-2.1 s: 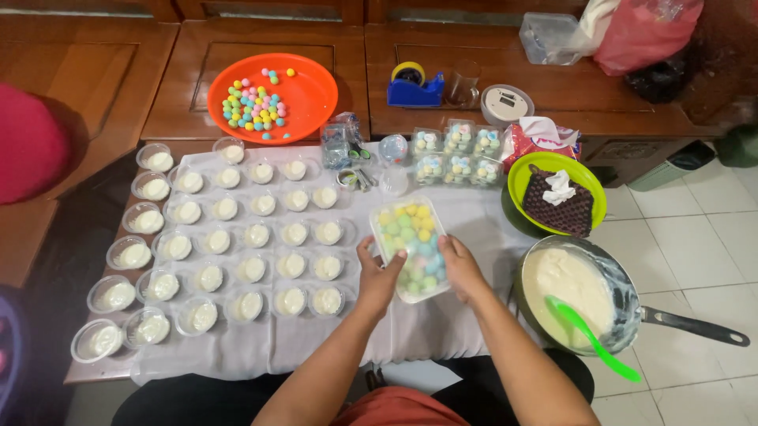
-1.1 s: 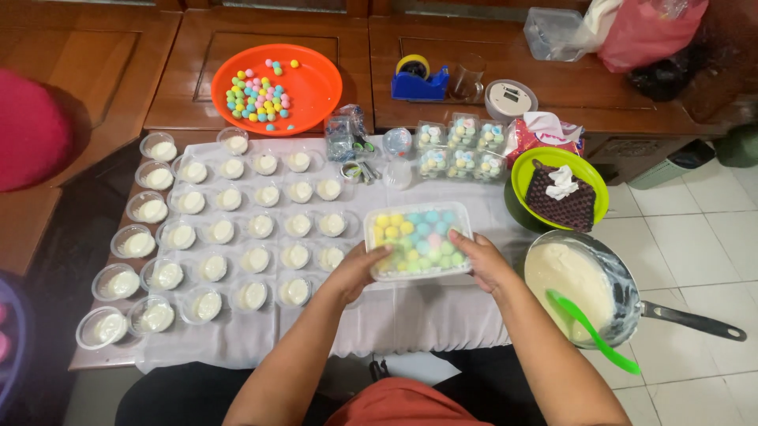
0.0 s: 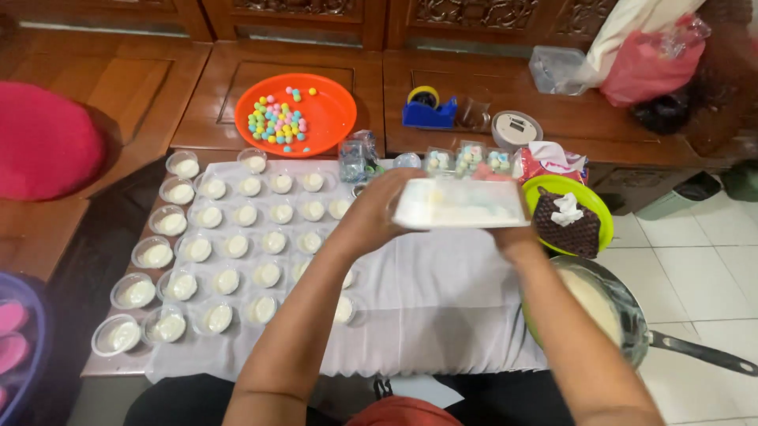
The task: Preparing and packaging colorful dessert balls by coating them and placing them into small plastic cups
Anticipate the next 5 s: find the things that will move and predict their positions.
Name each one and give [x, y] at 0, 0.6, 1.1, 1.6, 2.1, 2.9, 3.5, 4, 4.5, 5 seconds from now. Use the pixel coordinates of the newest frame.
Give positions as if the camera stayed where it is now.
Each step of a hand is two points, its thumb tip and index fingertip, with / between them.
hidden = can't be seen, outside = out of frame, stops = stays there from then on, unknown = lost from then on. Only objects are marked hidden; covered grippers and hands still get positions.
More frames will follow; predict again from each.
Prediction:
clear rectangular tub of pastel balls: [462, 201] [470, 198] [468, 181] [463, 209] [428, 258] [419, 241] [452, 231] [412, 238] [450, 200] [468, 191]
clear rectangular tub lid: [462, 213] [479, 195] [469, 178] [465, 190] [427, 252] [419, 239] [456, 249] [408, 240] [450, 193] [442, 190]
left hand: [427, 231]/[426, 174] [449, 204]/[452, 146] [442, 203]/[422, 153] [417, 208]/[418, 169] [398, 243]/[401, 238] [402, 247]/[387, 212] [412, 246]/[417, 232] [449, 266]/[429, 242] [429, 222]/[412, 175] [459, 171]/[468, 154]
right hand: [493, 198]/[492, 181] [485, 213]/[469, 201] [470, 210]/[498, 170] [498, 227]/[511, 201] [467, 233]/[456, 221] [463, 243]/[459, 225] [474, 230]/[483, 194] [424, 249]/[412, 200] [462, 213]/[485, 170] [442, 214]/[415, 205]

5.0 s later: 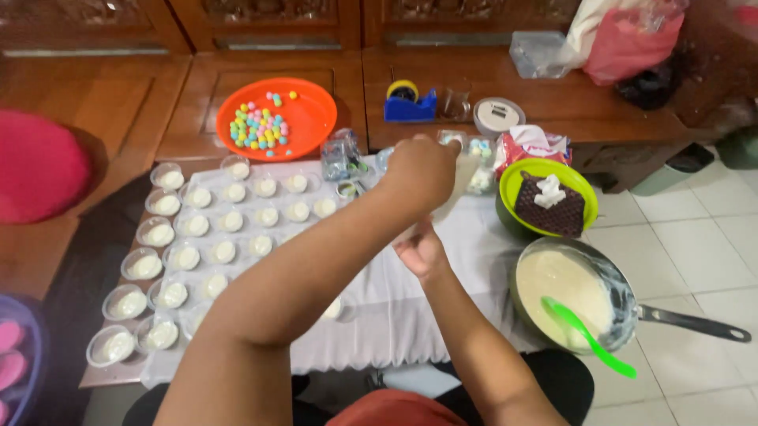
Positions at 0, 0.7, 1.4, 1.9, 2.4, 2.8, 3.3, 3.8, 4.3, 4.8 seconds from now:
clear rectangular tub of pastel balls: [456, 183] [410, 193] [412, 243] [414, 205] [418, 208] [436, 197] [408, 247] [423, 245] [412, 239] [415, 231]
clear rectangular tub lid: [430, 184] [420, 181] [411, 236] [414, 205] [419, 232] [436, 194] [406, 238] [423, 233] [415, 231] [415, 230]
left hand: [444, 164]/[453, 146] [420, 163]/[428, 123] [382, 250]/[394, 260] [392, 231]/[389, 219] [389, 215]/[378, 183] [406, 230]/[384, 174] [371, 238]/[387, 246] [384, 226]/[397, 240] [397, 239]/[424, 207] [356, 213]/[370, 204]
right hand: [433, 208]/[407, 200] [429, 186]/[398, 188] [437, 205]/[434, 219] [453, 211]/[451, 163] [446, 212]/[453, 182] [449, 221]/[465, 173] [439, 204]/[449, 215] [454, 213]/[444, 220] [426, 250]/[414, 237] [446, 198]/[452, 187]

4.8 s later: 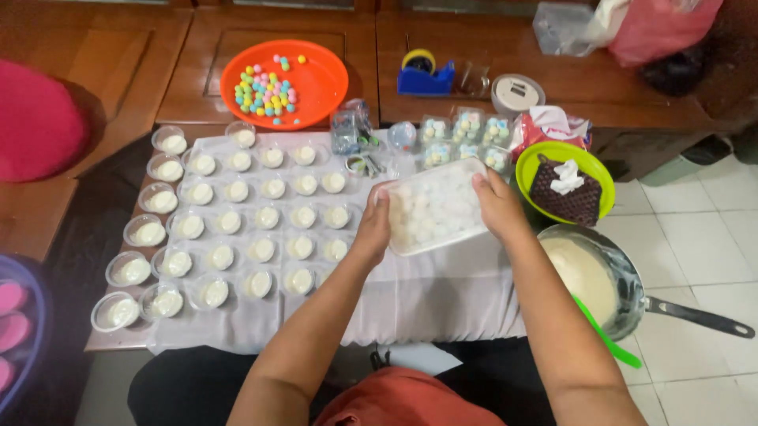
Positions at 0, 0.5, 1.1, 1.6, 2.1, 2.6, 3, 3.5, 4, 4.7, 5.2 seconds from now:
clear rectangular tub of pastel balls: [437, 207] [428, 232] [424, 253] [422, 252] [423, 253] [420, 254] [421, 253] [423, 253] [429, 252] [416, 253] [416, 253]
clear rectangular tub lid: [437, 206] [429, 230] [424, 248] [421, 244] [421, 245] [418, 246] [420, 245] [422, 245] [429, 242] [460, 248] [556, 175]
left hand: [380, 185]/[393, 178] [400, 195]/[398, 198] [388, 229]/[382, 224] [384, 225]/[383, 235] [385, 227]/[386, 229] [385, 228]/[387, 228] [387, 227]/[390, 225] [390, 226]/[392, 225] [399, 226]/[399, 222] [372, 261]/[366, 256] [372, 258]/[370, 257]
right hand: [472, 176]/[477, 165] [464, 224]/[460, 219] [456, 225]/[459, 222] [447, 222]/[448, 221] [446, 221]/[448, 221] [447, 220]/[449, 222] [450, 219]/[451, 221] [451, 220]/[452, 222] [461, 222]/[461, 224] [505, 265]/[507, 267] [561, 205]/[564, 207]

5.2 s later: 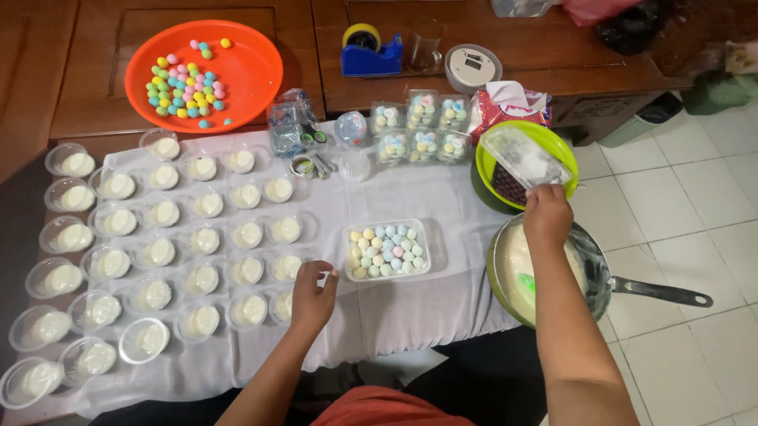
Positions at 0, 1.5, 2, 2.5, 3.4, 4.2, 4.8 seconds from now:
left hand: [335, 274]/[332, 271] [297, 150]/[299, 152] [290, 144]/[292, 142] [287, 138]/[286, 138] [276, 144]/[284, 137] [293, 136]/[286, 127] [277, 130]/[271, 126]
right hand: [531, 190]/[534, 193] [311, 131]/[313, 119] [304, 131]/[315, 125] [318, 134]/[323, 124] [292, 129]/[292, 128] [294, 134]/[310, 117] [306, 143]/[313, 129]

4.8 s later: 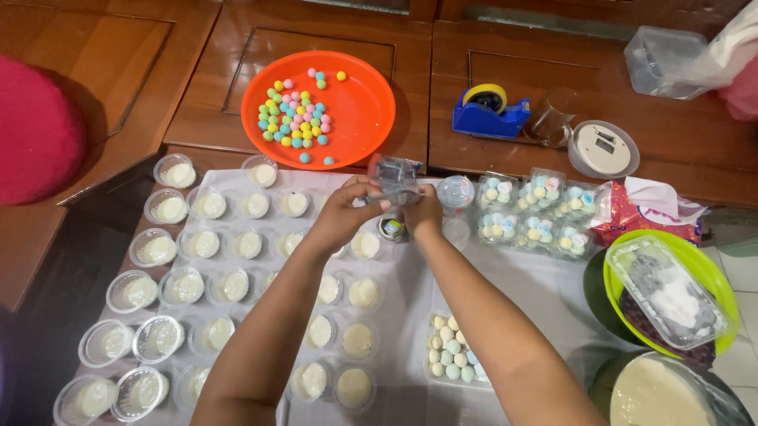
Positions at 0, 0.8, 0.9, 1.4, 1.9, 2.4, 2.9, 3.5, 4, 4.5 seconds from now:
clear rectangular tub of pastel balls: [456, 351] [491, 380] [493, 386] outside outside outside stops
small clear clamshell box: [391, 196] [385, 410] outside outside outside [434, 409] outside outside outside [455, 425]
left hand: [392, 209]/[384, 202] outside outside outside outside outside outside outside [438, 405]/[441, 395] [447, 394]/[454, 383]
right hand: [402, 207]/[412, 193] [536, 369]/[539, 365] [535, 371]/[531, 366] [562, 397]/[557, 389] outside/[594, 415] outside outside outside [538, 417]/[542, 403] outside/[528, 420]

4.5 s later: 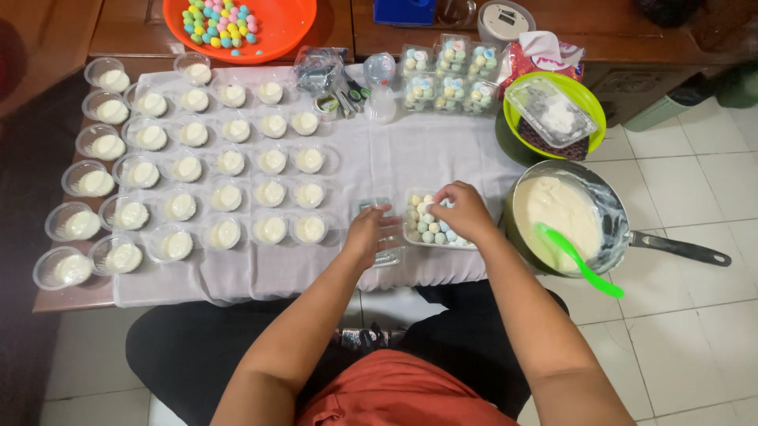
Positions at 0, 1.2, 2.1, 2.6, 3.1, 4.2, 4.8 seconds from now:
small clear clamshell box: [390, 234] [402, 228] [394, 227] [395, 226] [396, 229] [393, 222] [365, 212]
left hand: [380, 208]/[387, 206] [390, 206]/[401, 206] [382, 205]/[394, 206] [382, 203]/[395, 204] [378, 203]/[391, 202] [371, 197]/[384, 191] [341, 186]/[357, 187]
right hand: [432, 211]/[438, 205] [430, 217]/[429, 201] [470, 233]/[461, 227] [458, 231]/[458, 218] [416, 231]/[419, 219] [405, 231]/[405, 217] [442, 216]/[438, 211]

